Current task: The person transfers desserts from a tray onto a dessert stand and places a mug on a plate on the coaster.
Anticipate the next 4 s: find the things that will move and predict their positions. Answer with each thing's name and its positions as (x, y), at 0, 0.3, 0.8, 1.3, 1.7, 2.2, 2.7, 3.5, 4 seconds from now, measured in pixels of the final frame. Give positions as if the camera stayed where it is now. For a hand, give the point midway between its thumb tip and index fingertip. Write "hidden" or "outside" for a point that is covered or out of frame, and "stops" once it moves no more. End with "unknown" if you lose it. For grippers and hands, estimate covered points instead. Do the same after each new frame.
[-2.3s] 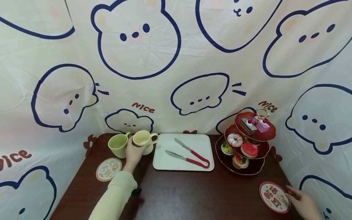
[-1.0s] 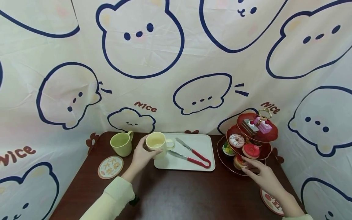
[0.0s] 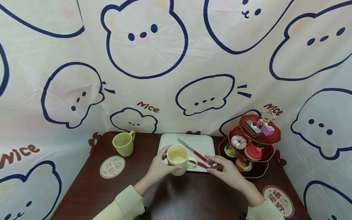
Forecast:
pale yellow mug: (178, 159) (182, 162) (186, 165) (188, 164) (194, 163) (206, 162) (221, 162) (253, 169) (271, 176)
left hand: (174, 156) (178, 159) (183, 163) (184, 161) (182, 158) (172, 155) (156, 154) (132, 148) (115, 152)
right hand: (202, 163) (197, 165) (196, 171) (197, 171) (204, 170) (216, 169) (232, 169) (266, 179) (287, 190)

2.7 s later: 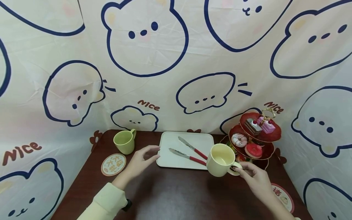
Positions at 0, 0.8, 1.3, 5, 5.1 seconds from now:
pale yellow mug: (221, 159) (252, 167) (270, 173) (284, 190) (284, 190)
left hand: (157, 152) (133, 146) (116, 150) unknown
right hand: (233, 167) (266, 176) (286, 188) (304, 199) (306, 195)

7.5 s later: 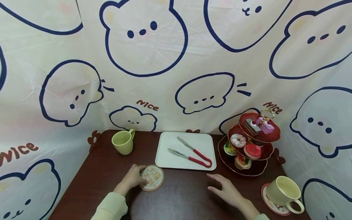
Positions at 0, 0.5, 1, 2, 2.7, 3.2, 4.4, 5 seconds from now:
round coaster with orange pattern: (151, 178) (153, 178) (155, 182) (170, 187) (176, 190) (179, 190) (184, 192) (191, 191)
left hand: (143, 175) (144, 176) (147, 179) (158, 187) (164, 188) (167, 188) (171, 185) (155, 165)
right hand: (204, 181) (194, 183) (187, 183) (180, 187) (184, 186) (184, 186) (189, 186) (195, 185)

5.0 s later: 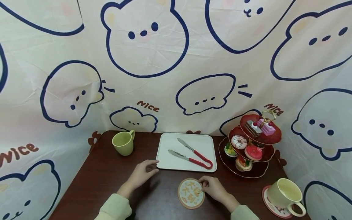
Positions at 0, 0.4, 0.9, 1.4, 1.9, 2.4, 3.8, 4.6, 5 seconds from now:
round coaster with orange pattern: (191, 193) (199, 193) (209, 192) (219, 190) (224, 189) (226, 188) (230, 188) (230, 188) (230, 191)
left hand: (155, 166) (145, 158) (129, 151) (114, 148) (110, 145) (113, 145) (118, 142) (118, 142) (117, 140)
right hand: (196, 186) (203, 186) (214, 185) (225, 185) (230, 184) (233, 185) stops

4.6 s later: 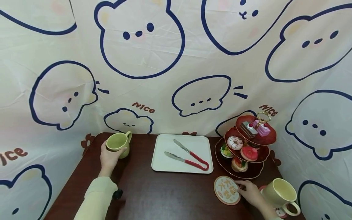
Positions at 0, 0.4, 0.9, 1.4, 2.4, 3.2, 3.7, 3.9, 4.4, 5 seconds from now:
green mug: (118, 145) (117, 143) (120, 142) (128, 144) (153, 154) (169, 164) (180, 171) (183, 174) (186, 175) (191, 174)
left hand: (112, 144) (111, 142) (114, 141) (122, 142) (147, 153) (165, 164) (174, 170) (177, 173) (180, 173) (182, 169)
right hand: (232, 186) (231, 187) (229, 181) (225, 173) (218, 166) (205, 168) (195, 173) (194, 177) (197, 179) (202, 177)

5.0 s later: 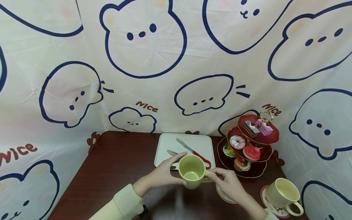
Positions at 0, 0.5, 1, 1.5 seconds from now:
green mug: (192, 171) (202, 171) (216, 170) (227, 174)
left hand: (184, 167) (173, 160) (163, 156) (157, 155)
right hand: (203, 174) (213, 175) (228, 175) (237, 180)

